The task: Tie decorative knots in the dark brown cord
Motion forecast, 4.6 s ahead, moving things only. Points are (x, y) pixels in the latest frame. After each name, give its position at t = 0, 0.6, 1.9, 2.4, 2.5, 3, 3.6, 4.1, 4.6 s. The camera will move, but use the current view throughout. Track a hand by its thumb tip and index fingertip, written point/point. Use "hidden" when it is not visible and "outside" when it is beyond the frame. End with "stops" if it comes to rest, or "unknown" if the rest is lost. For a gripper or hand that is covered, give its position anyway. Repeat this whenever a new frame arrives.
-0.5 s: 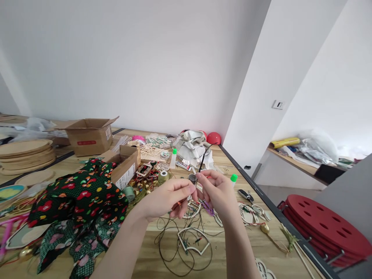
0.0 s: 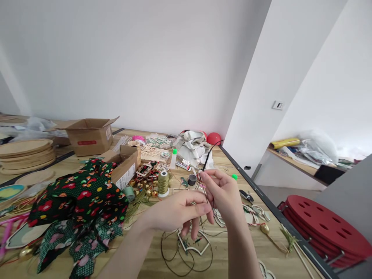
dark brown cord: (201, 177) (203, 179) (188, 179) (189, 179) (189, 179) (191, 178) (155, 161) (167, 165) (179, 171)
left hand: (214, 208)/(212, 226) (183, 191)/(183, 198) (193, 179)/(187, 192) (196, 175)/(195, 182) (195, 176)/(196, 181) (193, 178)/(193, 186) (153, 160)/(151, 161) (168, 164)/(167, 166) (181, 169)/(180, 171)
right hand: (201, 172)/(202, 178) (202, 176)/(204, 186) (190, 186)/(187, 182) (192, 180)/(191, 193) (192, 180)/(190, 190) (191, 183)/(189, 189) (277, 177)/(275, 177) (212, 180)/(210, 182) (182, 184)/(185, 184)

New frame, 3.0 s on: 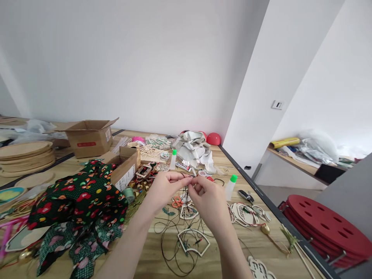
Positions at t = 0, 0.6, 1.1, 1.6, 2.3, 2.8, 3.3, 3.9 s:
dark brown cord: (191, 179) (154, 163) (167, 166) (178, 173) (195, 168) (190, 174) (194, 176) (184, 173)
left hand: (193, 179)/(192, 187) (152, 161)/(151, 162) (167, 165)/(166, 167) (180, 170)/(179, 172) (162, 163)/(160, 164) (183, 170)/(184, 181) (190, 178)/(192, 191) (187, 172)/(187, 178)
right hand: (191, 184)/(188, 190) (277, 177)/(274, 177) (211, 181)/(209, 183) (181, 185)/(185, 185) (210, 173)/(204, 169) (203, 176)/(193, 170) (201, 179)/(188, 168) (203, 175)/(198, 164)

